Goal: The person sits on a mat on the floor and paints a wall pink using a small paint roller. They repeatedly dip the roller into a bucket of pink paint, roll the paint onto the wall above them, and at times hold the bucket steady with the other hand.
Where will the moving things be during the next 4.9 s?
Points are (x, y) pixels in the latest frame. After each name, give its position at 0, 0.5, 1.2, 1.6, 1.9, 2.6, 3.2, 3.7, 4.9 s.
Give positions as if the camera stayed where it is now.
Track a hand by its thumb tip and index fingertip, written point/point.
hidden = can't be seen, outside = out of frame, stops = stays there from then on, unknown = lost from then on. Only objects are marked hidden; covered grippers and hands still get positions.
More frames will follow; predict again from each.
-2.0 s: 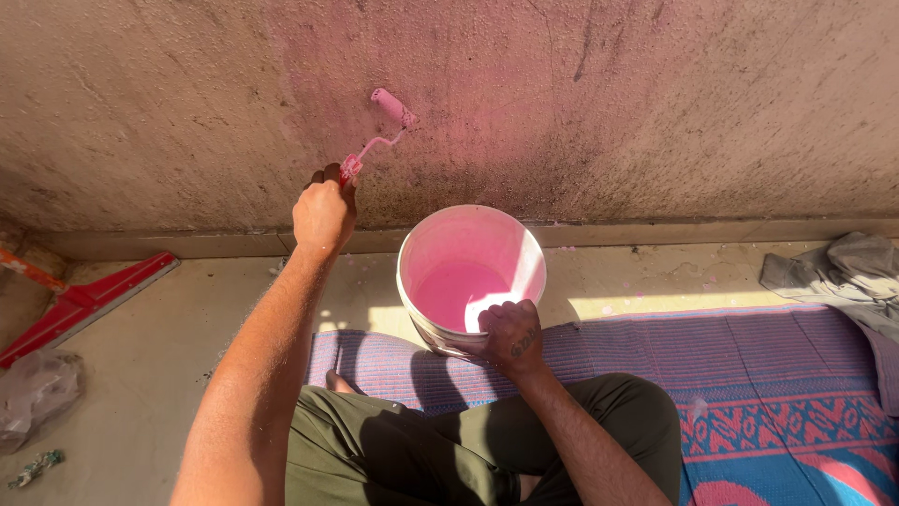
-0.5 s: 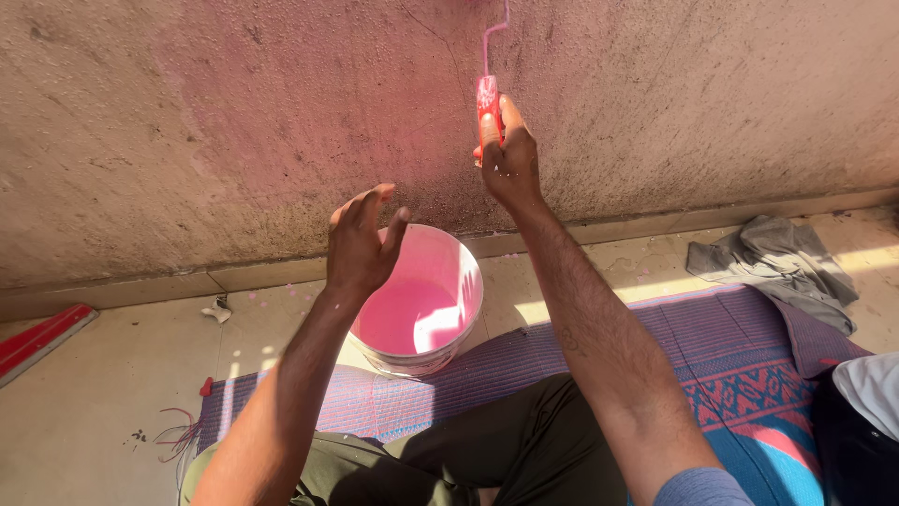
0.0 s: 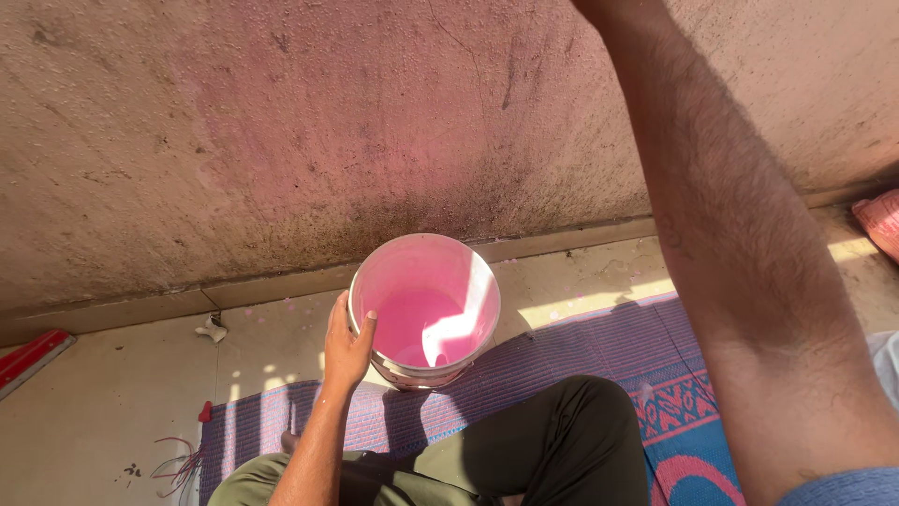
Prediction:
small paint roller with red handle: (539, 57) (578, 32) (541, 191) (526, 246) (521, 252) (524, 151) (518, 125) (457, 269) (419, 326)
left hand: (371, 310)/(347, 289) (369, 312)/(358, 291) (355, 316)/(350, 294) (351, 322)/(348, 297) (352, 320)/(346, 298) (361, 314)/(352, 291) (367, 308)/(357, 287) (370, 310)/(361, 287) (367, 318)/(358, 289)

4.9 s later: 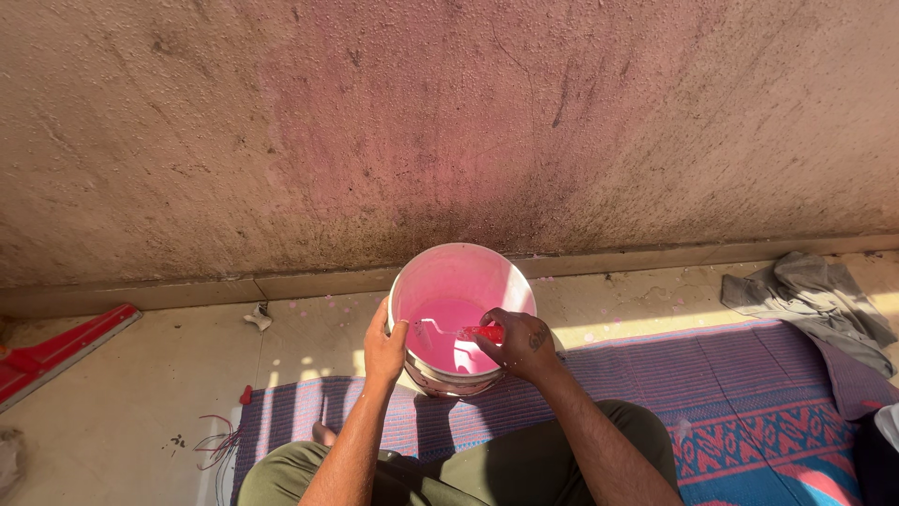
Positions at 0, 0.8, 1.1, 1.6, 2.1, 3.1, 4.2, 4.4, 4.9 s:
small paint roller with red handle: (452, 333) (450, 333) (450, 333) (447, 333) (449, 333) (459, 332) (450, 304) hidden hidden
left hand: (403, 321)/(396, 292) (400, 322)/(395, 295) (400, 321)/(395, 295) (399, 321)/(391, 294) (399, 321)/(388, 296) (419, 264)/(394, 256) (409, 258)/(407, 269) stops
right hand: (477, 340)/(488, 323) (474, 340)/(485, 326) (474, 340)/(485, 325) (474, 341)/(485, 326) (473, 340)/(483, 321) (470, 337)/(482, 321) (457, 291)/(461, 300) (449, 302)/(451, 303) (454, 341)/(450, 324)

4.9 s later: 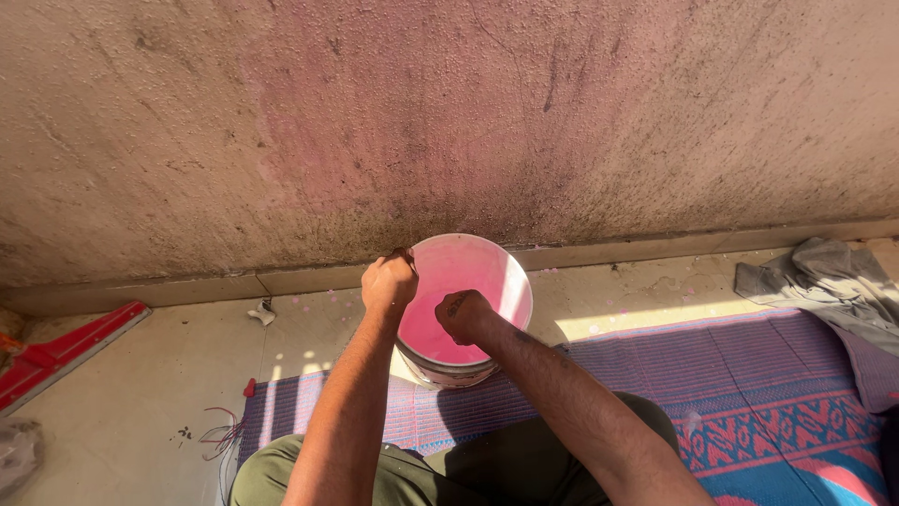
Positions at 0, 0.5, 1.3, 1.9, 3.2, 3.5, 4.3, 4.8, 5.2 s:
small paint roller with red handle: hidden hidden hidden (461, 347) (486, 320) (450, 303) (502, 277) stops
right hand: (456, 334)/(452, 317) (468, 353)/(460, 339) (484, 307)/(484, 304) (464, 347)/(465, 341) (493, 318)/(489, 304) (448, 301)/(453, 304) (529, 291)/(528, 270) (524, 288)/(525, 264) (530, 292)/(533, 271)

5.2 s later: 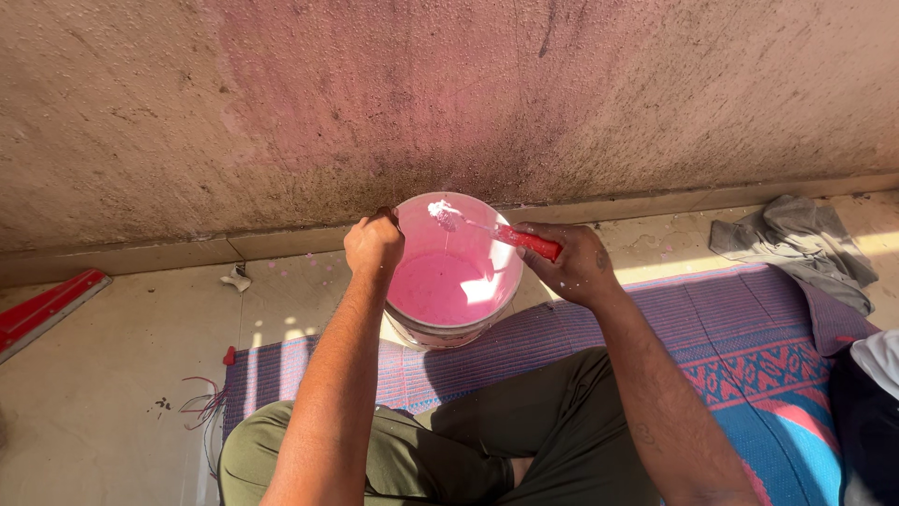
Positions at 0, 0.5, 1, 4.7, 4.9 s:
small paint roller with red handle: (490, 231) (443, 253) (421, 272) hidden outside
left hand: (392, 214)/(391, 225) (393, 202)/(392, 222) (392, 194)/(390, 217) (397, 210)/(380, 220) (393, 211)/(375, 219)
right hand: (519, 252)/(522, 230) (448, 259)/(448, 255) (422, 278)/(426, 279) unknown

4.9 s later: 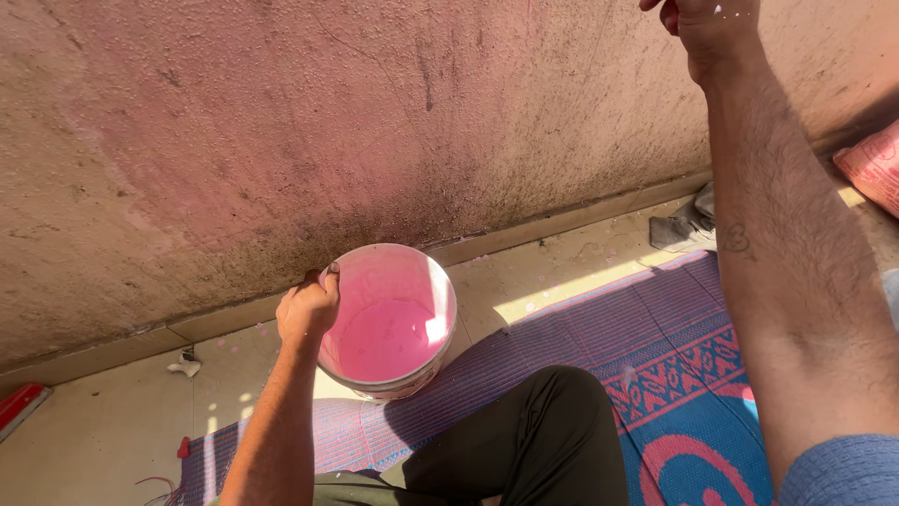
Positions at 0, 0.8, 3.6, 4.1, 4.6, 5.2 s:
small paint roller with red handle: (670, 17) (523, 9) hidden outside outside outside
right hand: outside (580, 25)/(575, 15) unknown

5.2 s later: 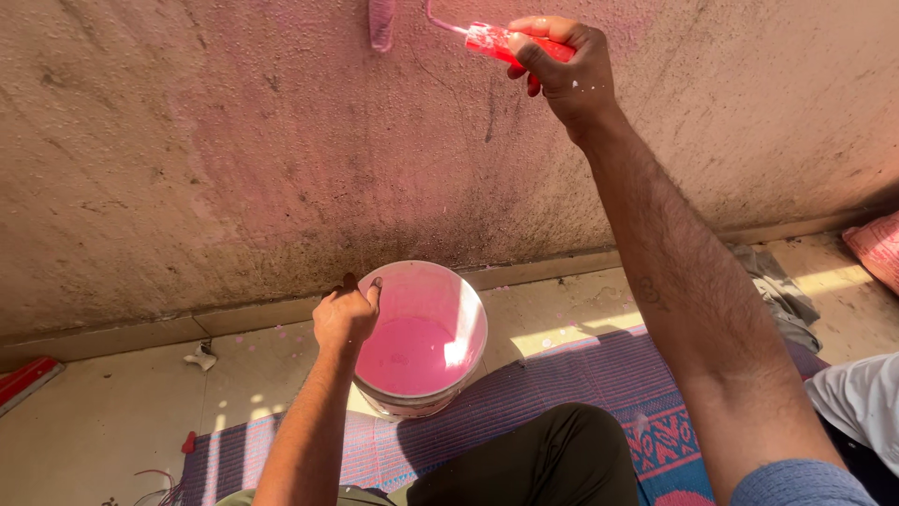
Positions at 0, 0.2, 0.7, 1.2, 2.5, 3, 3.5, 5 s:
small paint roller with red handle: (455, 29) (365, 25) (244, 19) (419, 35) hidden hidden outside (222, 11)
right hand: (514, 41)/(512, 29) (425, 37)/(424, 28) (303, 23)/(313, 24) (478, 37)/(476, 30) unknown

